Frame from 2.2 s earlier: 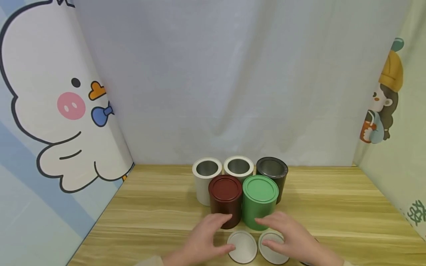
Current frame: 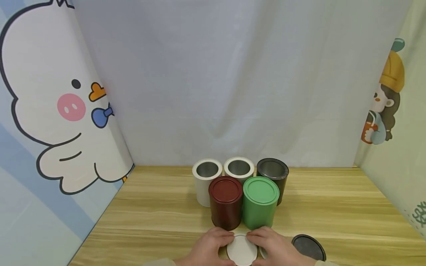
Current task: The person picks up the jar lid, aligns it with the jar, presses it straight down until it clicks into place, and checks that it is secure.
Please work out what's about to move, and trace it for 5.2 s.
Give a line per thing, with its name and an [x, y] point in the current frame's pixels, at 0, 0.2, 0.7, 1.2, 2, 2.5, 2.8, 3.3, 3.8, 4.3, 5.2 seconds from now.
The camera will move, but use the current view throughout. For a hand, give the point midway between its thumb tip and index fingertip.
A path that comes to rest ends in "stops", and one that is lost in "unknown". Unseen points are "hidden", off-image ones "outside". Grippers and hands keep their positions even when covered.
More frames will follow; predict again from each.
round white jar lid: [242, 250] [242, 251] [241, 247] [242, 242] [243, 228] [242, 218] [240, 214] [232, 198] [221, 181] [213, 169] [208, 166]
left hand: [232, 242] [232, 243] [231, 239] [231, 235] [231, 223] [230, 214] [227, 209] [220, 196] [213, 180] [206, 168] [201, 165]
right hand: [243, 243] [242, 243] [243, 239] [244, 235] [246, 223] [244, 213] [242, 209] [236, 195] [225, 179] [217, 167] [211, 165]

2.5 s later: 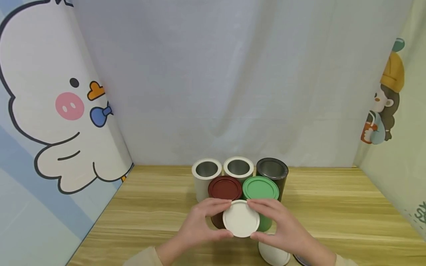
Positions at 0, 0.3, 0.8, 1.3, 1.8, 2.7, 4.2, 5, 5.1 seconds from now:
round white jar lid: [241, 219] [239, 214] [231, 199] [221, 182] [213, 169] [208, 166] [206, 169] stops
left hand: [229, 214] [227, 209] [220, 196] [212, 180] [205, 168] [201, 164] [199, 166] stops
right hand: [244, 214] [241, 209] [235, 195] [225, 179] [217, 167] [211, 165] [208, 166] stops

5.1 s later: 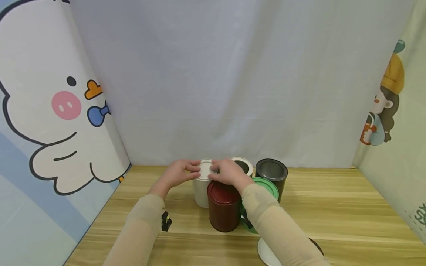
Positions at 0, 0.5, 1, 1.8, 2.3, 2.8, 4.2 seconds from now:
left hand: [199, 170] [199, 170] [199, 170] [199, 171] [199, 170] [201, 168] [216, 195]
right hand: [206, 170] [207, 170] [207, 169] [206, 171] [209, 172] [213, 170] [249, 198]

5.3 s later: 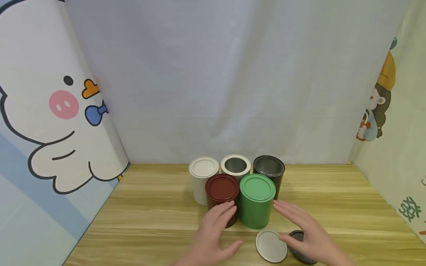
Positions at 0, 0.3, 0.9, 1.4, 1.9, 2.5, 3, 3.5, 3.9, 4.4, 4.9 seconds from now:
round white jar lid: [271, 246] [271, 246] [271, 246] [271, 246] [271, 246] [270, 247] [267, 246] [266, 246] [265, 239] [266, 236] [265, 229]
left hand: [236, 218] [246, 231] [255, 240] [256, 239] [255, 239] [255, 241] [255, 239] [253, 238] [250, 233] [250, 229] [249, 221]
right hand: [270, 216] [274, 224] [272, 237] [272, 238] [272, 239] [268, 238] [266, 238] [264, 239] [264, 234] [265, 230] [265, 224]

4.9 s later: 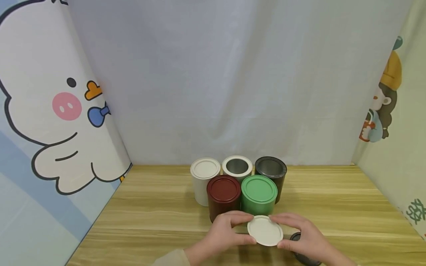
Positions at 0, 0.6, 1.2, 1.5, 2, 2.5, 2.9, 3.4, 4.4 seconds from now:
round white jar lid: [265, 231] [263, 219] [255, 205] [250, 197] [245, 178] [240, 167] [239, 163] stops
left hand: [250, 223] [247, 212] [240, 200] [237, 193] [233, 176] [230, 165] stops
right hand: [267, 226] [265, 215] [258, 202] [253, 193] [248, 177] [245, 165] [243, 161] stops

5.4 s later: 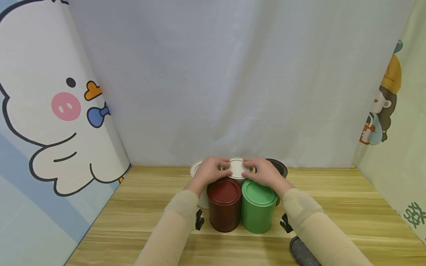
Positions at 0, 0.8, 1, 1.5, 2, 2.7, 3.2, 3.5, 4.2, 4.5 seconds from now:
right hand: [238, 165] [238, 167] [237, 167] [238, 167] [238, 167] [238, 166] [239, 166] [243, 166] [256, 175] [261, 180]

